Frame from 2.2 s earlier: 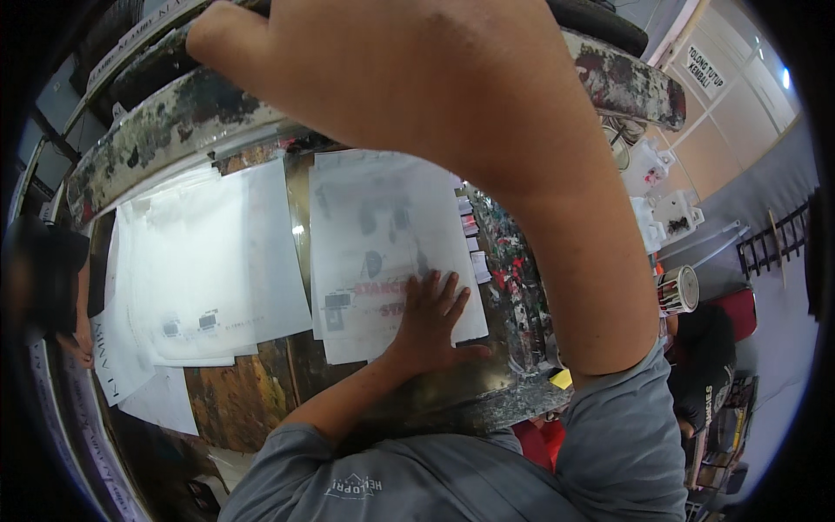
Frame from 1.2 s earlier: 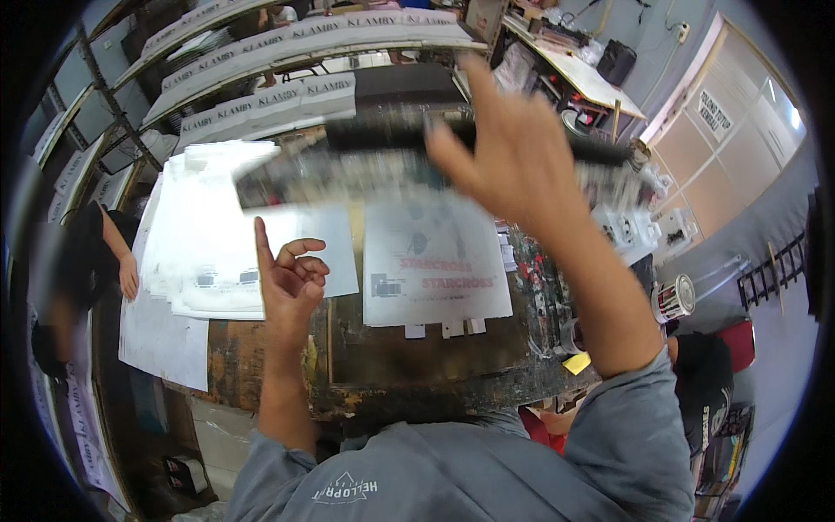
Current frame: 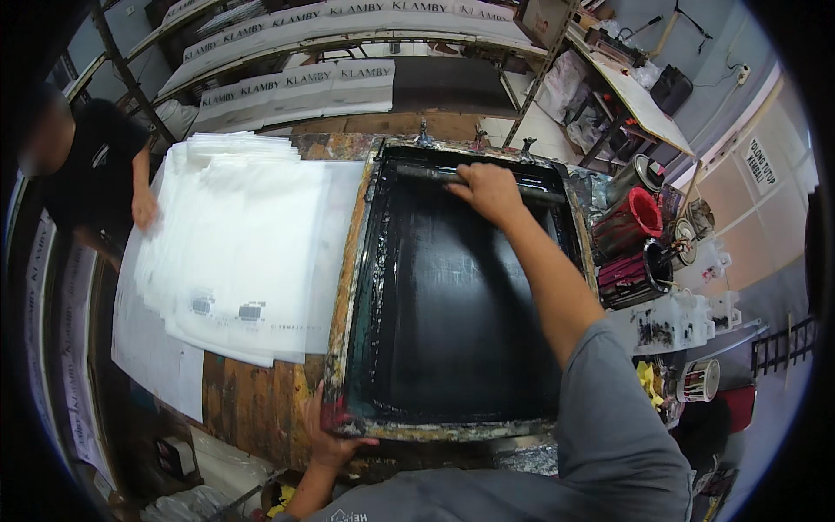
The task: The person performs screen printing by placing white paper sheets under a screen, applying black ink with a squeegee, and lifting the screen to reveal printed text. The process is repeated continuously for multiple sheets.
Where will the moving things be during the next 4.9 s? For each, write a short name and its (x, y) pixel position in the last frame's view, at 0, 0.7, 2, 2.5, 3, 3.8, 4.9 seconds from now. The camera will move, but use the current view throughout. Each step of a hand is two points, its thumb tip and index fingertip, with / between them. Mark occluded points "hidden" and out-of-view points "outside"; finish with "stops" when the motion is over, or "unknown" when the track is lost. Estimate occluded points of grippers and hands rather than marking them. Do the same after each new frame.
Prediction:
ink-stained screen printing frame: (463, 290) (507, 316) (528, 240) (616, 197) (616, 222) (584, 243) (466, 295)
long black squeegee: (478, 183) (558, 358) (647, 190) (676, 126) (669, 151) (657, 188) (478, 181)
translucent white sheet: (313, 254) (313, 254) (312, 275) (466, 293) (472, 298) (470, 291) (470, 291)
left hand: (378, 446)/(320, 384) (335, 393)/(253, 309) (300, 329)/(297, 299) (536, 384)/(533, 335) (409, 361)/(401, 328) (402, 354)/(360, 299) (375, 450)/(319, 390)
right hand: (449, 191)/(463, 180) (530, 362)/(565, 343) (602, 156)/(629, 160) (629, 107)/(632, 119) (651, 34)/(643, 139) (586, 156)/(614, 112) (448, 187)/(464, 178)

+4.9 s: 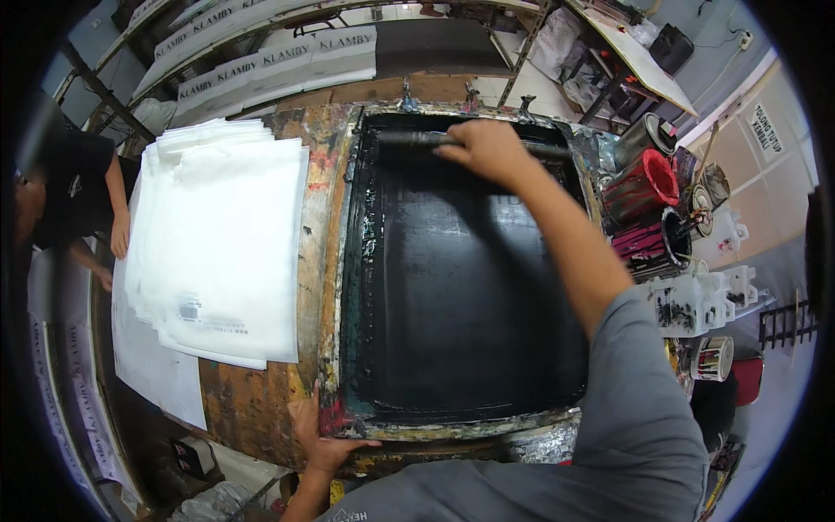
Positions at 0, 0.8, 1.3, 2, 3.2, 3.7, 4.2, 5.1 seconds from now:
ink-stained screen printing frame: (467, 271) (502, 292) (494, 107) (475, 105) (698, 257) (601, 326) (481, 277) (464, 269)
long black squeegee: (472, 145) (505, 396) (699, 23) (686, 28) hidden (717, 240) (486, 397) (474, 178)
translucent white sheet: (471, 268) (471, 268) (471, 268) (288, 305) outside outside hidden hidden
translucent white sheet: (235, 254) (235, 254) (235, 254) (235, 254) (486, 293) (486, 307) stops
left hand: (381, 445)/(317, 386) (369, 413)/(309, 363) (355, 166)/(349, 166) (182, 319)/(189, 321) (449, 355)/(446, 314) (394, 362)/(347, 301) (376, 418)/(326, 371) (370, 425)/(312, 377)
right hand: (438, 153)/(457, 142) (462, 403)/(487, 385) outside/(689, 53) (708, 9)/(674, 10) unknown

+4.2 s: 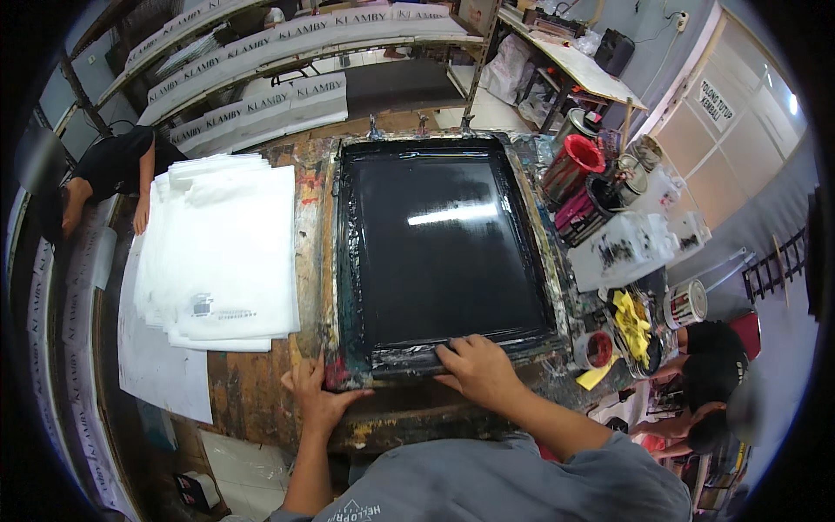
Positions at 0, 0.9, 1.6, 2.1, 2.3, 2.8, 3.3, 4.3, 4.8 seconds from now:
ink-stained screen printing frame: (444, 254) (433, 259) (462, 214) (432, 80) (427, 82) (429, 162) (467, 140) (460, 149) (445, 249)
long black squeegee: (463, 352) (431, 183) (511, 175) (466, 23) (475, 33) (498, 106) (509, 82) (501, 110) (476, 331)
translucent white sheet: (446, 268) (446, 268) (446, 268) (437, 254) (379, 251) (218, 301) (110, 262) stops
translucent white sheet: (237, 251) (237, 251) (237, 251) (237, 251) (237, 251) (237, 251) (362, 260) (445, 267) hidden
left hand: (371, 395)/(324, 355) (366, 403)/(311, 365) (275, 273)/(247, 239) (354, 181)/(353, 179) (263, 236)/(264, 242) (185, 308)/(164, 297) (427, 300)/(423, 264) (399, 337)/(381, 296) (364, 379)/(318, 333)
right hand: (436, 370)/(439, 344) (397, 193)/(412, 184) (442, 190)/(480, 170) (439, 28)/(466, 30) (444, 30)/(469, 32) (443, 100)/(485, 95) (446, 68)/(487, 87) (428, 59)/(489, 92) (449, 349)/(457, 328)

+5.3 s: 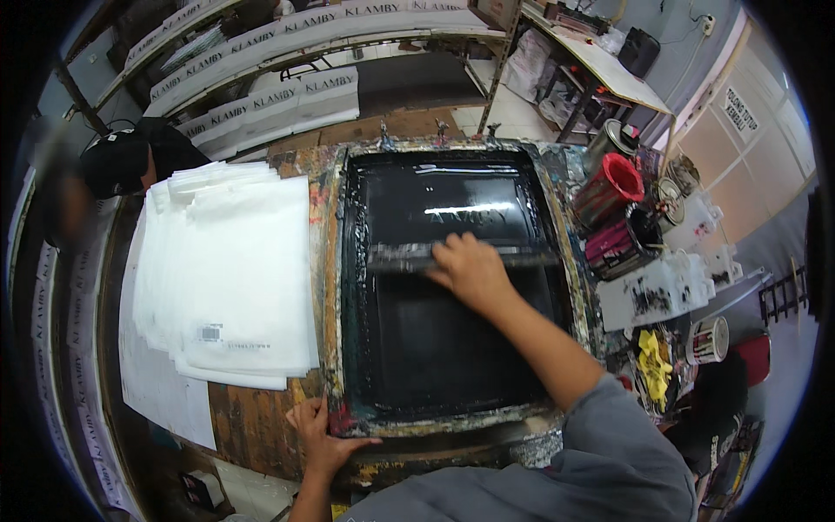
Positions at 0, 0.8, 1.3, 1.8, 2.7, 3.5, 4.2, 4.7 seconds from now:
ink-stained screen printing frame: (454, 281) (456, 281) (472, 244) (492, 115) (497, 248) (511, 252) (463, 303) (455, 285)
long black squeegee: (463, 258) (481, 343) (568, 221) (551, 25) (580, 157) (532, 327) (507, 382) (469, 295)
translucent white sheet: hidden hidden (468, 415) (443, 290) (174, 394) stops
translucent white sheet: (248, 277) (248, 277) (248, 277) (248, 277) (337, 290) (460, 305) (450, 432) hidden
left hand: (380, 443)/(329, 398) (381, 428)/(323, 381) (289, 276)/(264, 243) (323, 207)/(323, 211) (411, 340)/(411, 299) (419, 378)/(402, 333) (360, 424)/(313, 360) (382, 440)/(330, 391)
right hand: (433, 277)/(442, 259) (443, 354)/(459, 332) (490, 227)/(542, 190) (508, 15)/(539, 33) (478, 121)/(532, 101) (523, 51)/(589, 173) (463, 397)/(474, 355) (441, 313)/(447, 291)

